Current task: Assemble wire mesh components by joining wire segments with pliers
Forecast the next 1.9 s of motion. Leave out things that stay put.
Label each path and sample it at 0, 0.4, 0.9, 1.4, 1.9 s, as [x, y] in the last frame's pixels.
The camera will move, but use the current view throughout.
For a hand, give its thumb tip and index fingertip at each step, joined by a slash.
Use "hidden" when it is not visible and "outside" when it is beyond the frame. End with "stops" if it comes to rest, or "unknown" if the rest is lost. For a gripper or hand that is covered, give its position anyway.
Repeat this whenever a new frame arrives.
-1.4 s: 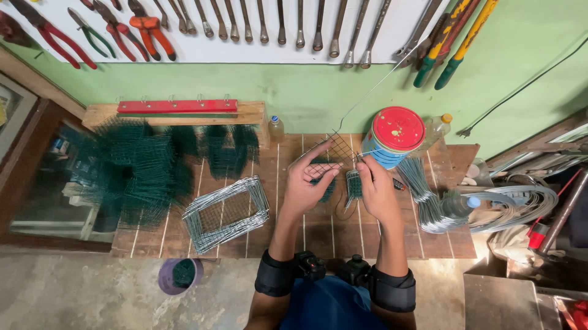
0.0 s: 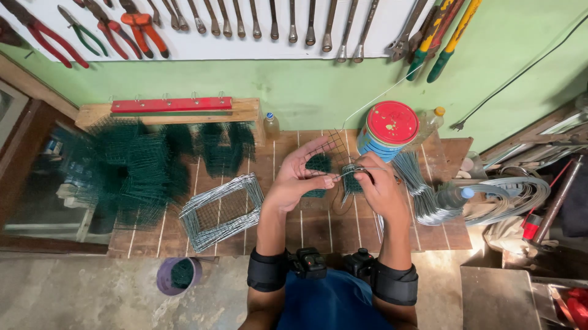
small red-handled pliers: [362, 171] [359, 174] [375, 158] [373, 160] [366, 153]
left hand: [329, 183]/[326, 139] [325, 184]/[323, 140] [327, 187]/[334, 147] [328, 165]/[315, 132] [341, 163]/[340, 151]
right hand: [355, 173]/[358, 173] [351, 178]/[354, 174] [353, 185]/[363, 165] [368, 159]/[368, 155] [366, 155]/[367, 164]

